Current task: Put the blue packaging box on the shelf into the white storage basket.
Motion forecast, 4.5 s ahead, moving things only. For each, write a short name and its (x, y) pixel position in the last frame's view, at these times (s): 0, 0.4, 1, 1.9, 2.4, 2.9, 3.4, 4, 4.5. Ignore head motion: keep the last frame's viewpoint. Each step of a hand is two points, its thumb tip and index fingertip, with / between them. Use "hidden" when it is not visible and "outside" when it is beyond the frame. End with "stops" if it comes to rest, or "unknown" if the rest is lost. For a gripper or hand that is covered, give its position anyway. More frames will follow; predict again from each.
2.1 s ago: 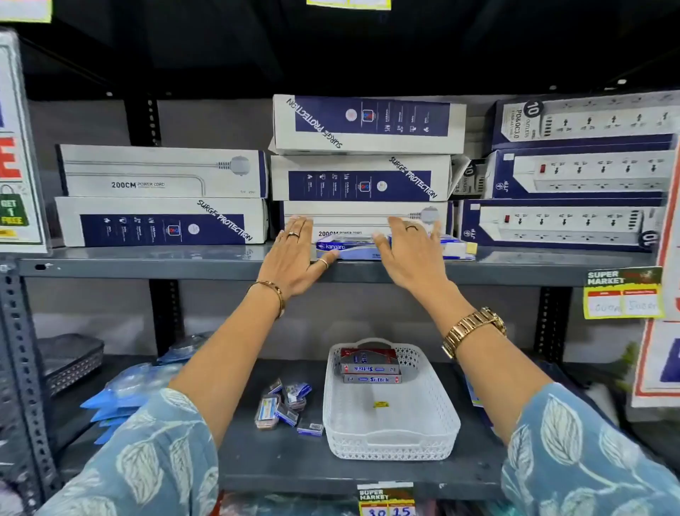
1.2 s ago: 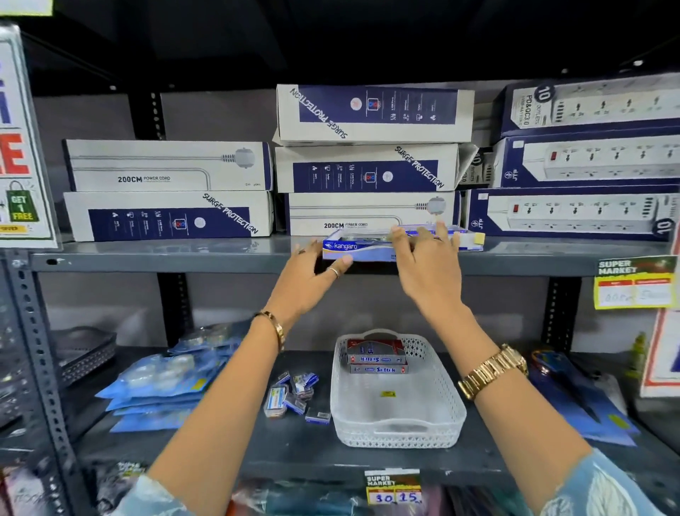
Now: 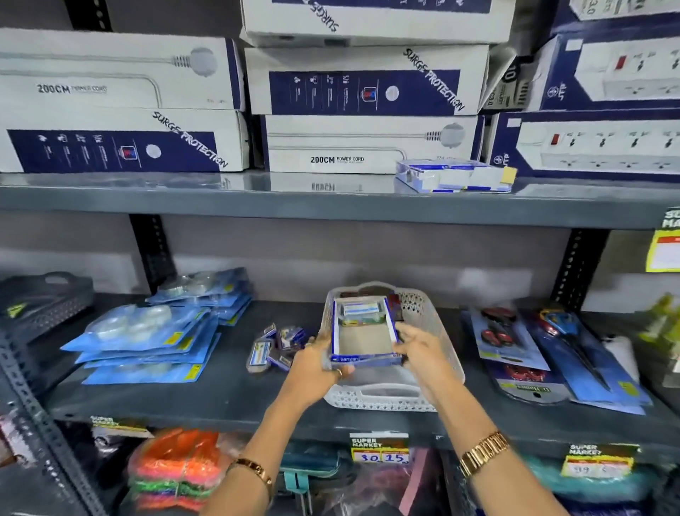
open blue Kangaro box: (363, 330) (361, 349) (358, 361) stops
blue carton full of staple boxes: (455, 177) (455, 177) (455, 177) (455, 177) (451, 172) (449, 174) (472, 196) (453, 307) (419, 340)
left hand: (351, 368)/(344, 337) (354, 378)/(341, 356) (344, 370)/(337, 355) (429, 190)/(390, 154) (446, 184)/(416, 190) (445, 193)/(425, 192) (462, 236)/(457, 188) (448, 356)/(438, 295) (410, 378)/(406, 337)
right hand: (398, 351)/(392, 327) (387, 370)/(383, 358) (399, 355)/(394, 332) (501, 191)/(523, 160) (467, 186)/(483, 184) (468, 190)/(466, 176) (503, 239)/(503, 184) (475, 358)/(468, 307) (437, 378)/(426, 338)

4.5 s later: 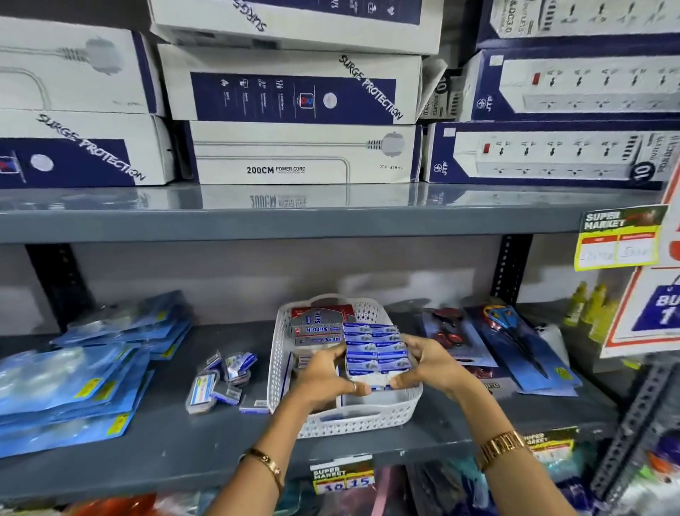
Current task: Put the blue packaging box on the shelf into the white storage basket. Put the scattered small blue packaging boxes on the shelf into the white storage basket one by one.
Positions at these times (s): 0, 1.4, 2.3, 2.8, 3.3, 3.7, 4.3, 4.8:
blue carton full of staple boxes: (376, 354) (355, 377) (361, 378) stops
small blue staple box: (254, 406) hidden (235, 409) (231, 382) (347, 375) hidden hidden hidden
left hand: (369, 397)/(362, 352) (283, 386)/(282, 353) (231, 434)/(205, 410) (237, 437)/(210, 415) (271, 444)/(242, 415) (270, 443)/(242, 415) (262, 441)/(234, 413) (229, 419)/(196, 389)
right hand: (396, 393)/(383, 352) (366, 367)/(348, 335) (256, 405)/(255, 394) (262, 374)/(248, 372) (371, 368)/(359, 369) (377, 375)/(367, 381) (362, 379)/(351, 382) (267, 356)/(262, 348)

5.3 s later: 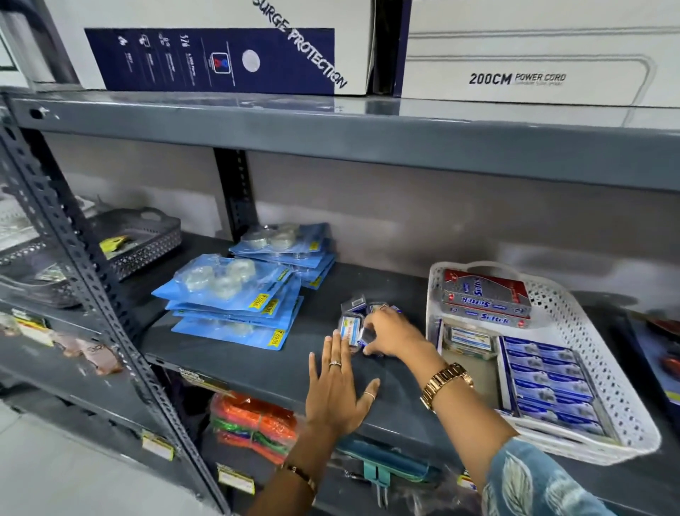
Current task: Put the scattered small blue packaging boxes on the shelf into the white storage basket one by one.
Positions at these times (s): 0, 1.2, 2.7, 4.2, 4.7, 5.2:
small blue staple box: (368, 340) (574, 395) hidden hidden hidden hidden
small blue staple box: (391, 316) (391, 316) (388, 314) (533, 370) hidden hidden
left hand: (375, 375)/(341, 332) (434, 411)/(411, 369) (376, 379)/(351, 335) (423, 409)/(402, 366) (422, 412)/(397, 369) (424, 412)/(394, 366)
right hand: (366, 354)/(368, 330) (592, 392)/(560, 382) (394, 310)/(398, 301) (548, 404)/(530, 370) (539, 399)/(530, 396) (550, 396)/(527, 397)

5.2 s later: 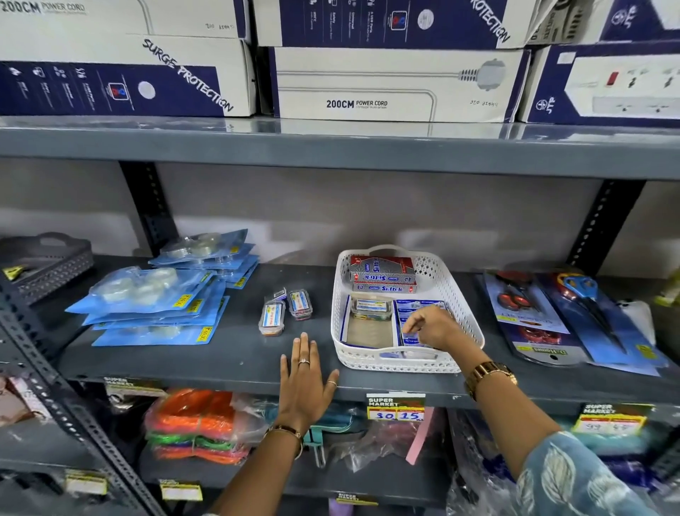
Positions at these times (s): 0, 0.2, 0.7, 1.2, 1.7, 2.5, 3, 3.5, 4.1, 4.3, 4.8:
small blue staple box: (276, 295) (276, 295) (276, 295) (276, 295) (272, 287) (368, 297) (452, 339) hidden hidden hidden hidden
left hand: (335, 366)/(310, 336) (326, 362)/(301, 333) (288, 350)/(261, 320) (282, 350)/(257, 314) (282, 351)/(259, 315) (318, 351)/(303, 319) (334, 356)/(317, 328) (334, 360)/(316, 332) (316, 355)/(290, 328) (304, 353)/(276, 323) (295, 352)/(265, 317)
right hand: (423, 333)/(409, 338) (423, 326)/(408, 334) (337, 295)/(322, 291) (293, 288)/(273, 279) (279, 284)/(274, 281) (376, 294)/(375, 294) (450, 319)/(452, 324) (457, 322)/(456, 315) (401, 303)/(386, 301) (364, 295)/(343, 291) (301, 302)/(286, 287)

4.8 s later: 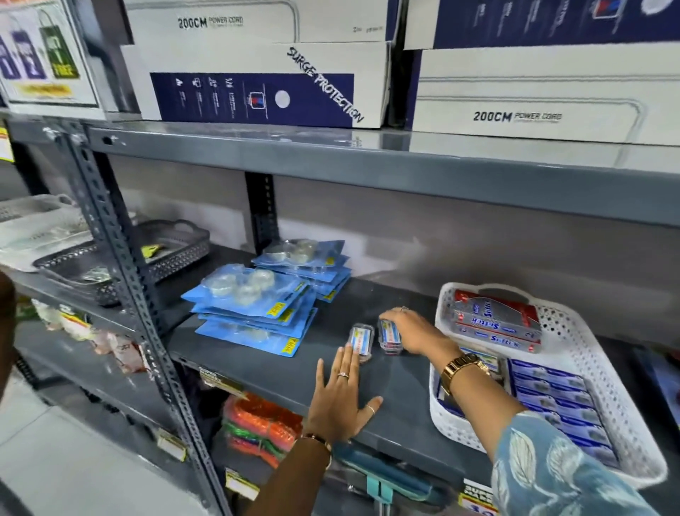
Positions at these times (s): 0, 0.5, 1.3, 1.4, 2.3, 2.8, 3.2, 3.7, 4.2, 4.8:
small clear plastic case: (390, 335) (390, 335) (471, 350) (471, 359) (467, 374) (465, 371) (470, 374) (476, 378) stops
small clear plastic case: (360, 340) (360, 340) (360, 340) (360, 340) (360, 340) (360, 340) (360, 340) (357, 342) (365, 350) (441, 337)
left hand: (380, 393)/(353, 344) (380, 394)/(352, 345) (400, 402)/(384, 358) (400, 403)/(384, 360) (398, 401)/(381, 361) (399, 400)/(374, 359) (379, 393)/(352, 351) (358, 394)/(331, 350) (358, 395)/(332, 351) (404, 413)/(385, 372)
right hand: (393, 335)/(379, 314) (389, 359)/(386, 314) (450, 344)/(495, 335) (454, 356)/(503, 350) (478, 375)/(490, 366) (473, 384)/(470, 371) (439, 334)/(418, 316) (355, 357)/(360, 315) (358, 377)/(372, 341) (428, 345)/(472, 336)

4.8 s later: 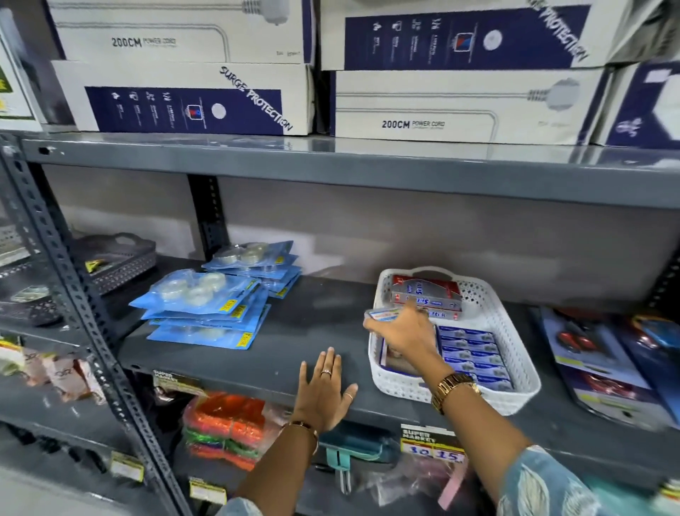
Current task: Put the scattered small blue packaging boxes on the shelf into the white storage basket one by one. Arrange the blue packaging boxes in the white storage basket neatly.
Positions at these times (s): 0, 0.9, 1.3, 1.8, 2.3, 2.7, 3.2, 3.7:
open blue Kangaro box: (399, 356) (399, 356) (399, 356) (399, 356) (399, 356) (399, 356) (415, 345) (412, 334)
blue carton full of staple boxes: (472, 356) (472, 356) (472, 356) (472, 356) (472, 356) (463, 354) (464, 353) (459, 339)
small clear plastic case: (382, 316) (401, 360) stops
left hand: (353, 382)/(335, 351) (365, 384)/(349, 353) (365, 385)/(350, 354) (366, 384)/(351, 354) (367, 384)/(349, 349) (394, 339)/(393, 317) (396, 359)/(411, 349) (404, 361)/(409, 339)
right hand: (366, 318)/(403, 308) (426, 353)/(430, 351) (415, 351)/(411, 363) (415, 343)/(408, 344) (451, 345)/(440, 338) (476, 378)/(466, 356) (479, 377)/(469, 362) (468, 351)/(463, 345)

